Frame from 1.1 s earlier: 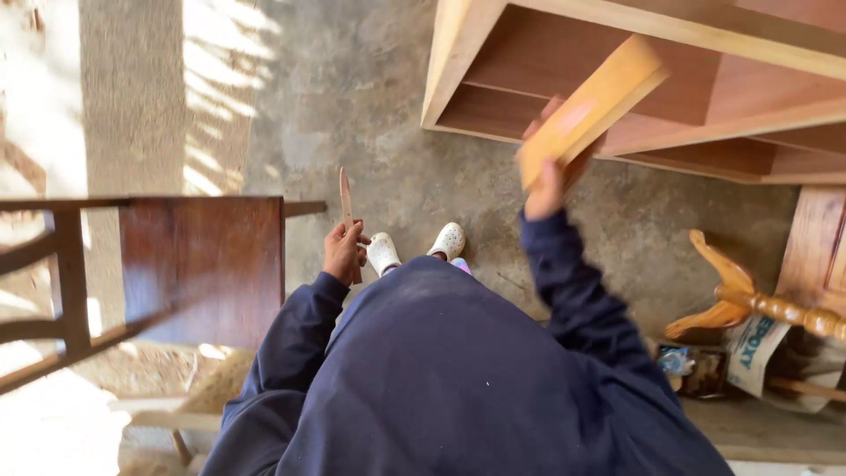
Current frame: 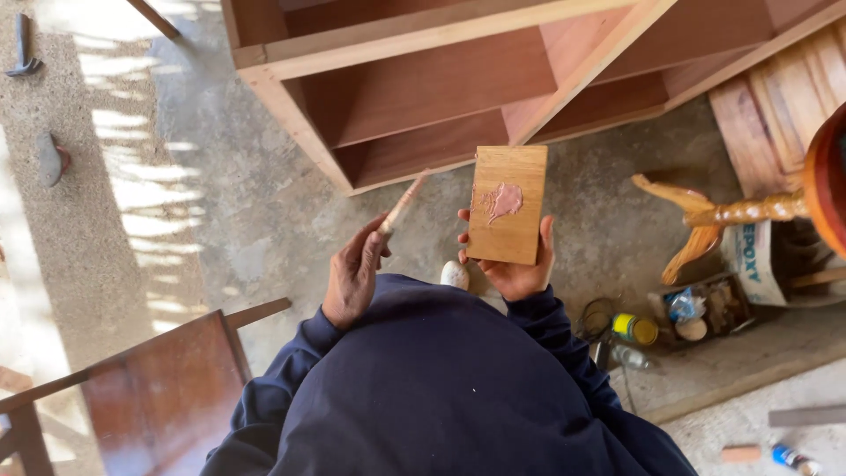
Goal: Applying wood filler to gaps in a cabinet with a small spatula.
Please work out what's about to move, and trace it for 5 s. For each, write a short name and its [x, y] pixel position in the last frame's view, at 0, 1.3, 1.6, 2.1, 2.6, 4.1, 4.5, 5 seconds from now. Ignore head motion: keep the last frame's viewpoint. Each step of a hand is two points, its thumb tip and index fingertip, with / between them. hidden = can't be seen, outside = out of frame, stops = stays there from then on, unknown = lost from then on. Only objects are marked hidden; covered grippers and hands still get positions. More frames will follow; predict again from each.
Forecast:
wooden board with pink filler: [506, 204] [569, 138] [554, 139] [576, 122] [578, 128] [637, 111] [616, 132] [621, 135]
small wooden spatula: [391, 218] [446, 149] [427, 148] [449, 159] [441, 171] [443, 160] [471, 159] [452, 167]
left hand: [379, 236]/[387, 216] [441, 162]/[458, 129] [421, 160]/[438, 129] [431, 182]/[449, 152] [415, 187]/[446, 162] [427, 178]/[437, 150] [456, 178]/[484, 151] [440, 184]/[478, 162]
right hand: [558, 215]/[488, 191] [643, 145]/[556, 126] [634, 139]/[541, 128] [651, 129]/[563, 109] [659, 135]/[579, 127] [715, 140]/[623, 109] [694, 152]/[608, 128] [691, 153]/[619, 132]

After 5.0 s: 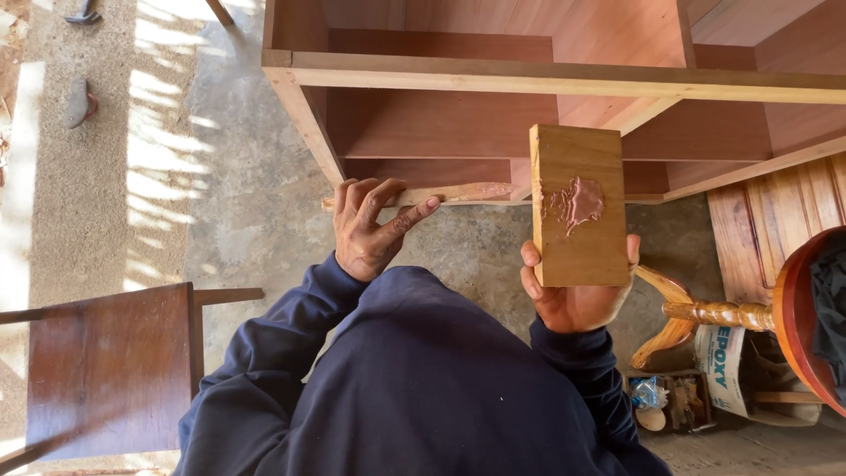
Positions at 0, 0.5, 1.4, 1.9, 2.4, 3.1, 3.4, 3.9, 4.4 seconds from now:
wooden board with pink filler: [579, 206] [592, 215] [564, 212] [557, 205] [547, 193] [540, 194] stops
small wooden spatula: [420, 197] [426, 199] [403, 172] [408, 183] [423, 212] [406, 178] [419, 197] [426, 170] [430, 171]
left hand: [409, 210]/[441, 197] [412, 214]/[435, 200] [399, 182]/[428, 169] [401, 189]/[429, 179] [411, 213]/[434, 200] [406, 188]/[422, 169] [415, 203]/[432, 189] [431, 184]/[448, 169] [435, 184]/[452, 171]
right hand: [637, 237]/[577, 202] [651, 251]/[583, 213] [637, 248]/[561, 201] [628, 235]/[556, 193] [614, 213]/[544, 190] [606, 215]/[536, 191] [604, 210]/[535, 182] [601, 203]/[530, 183] [604, 199]/[532, 187]

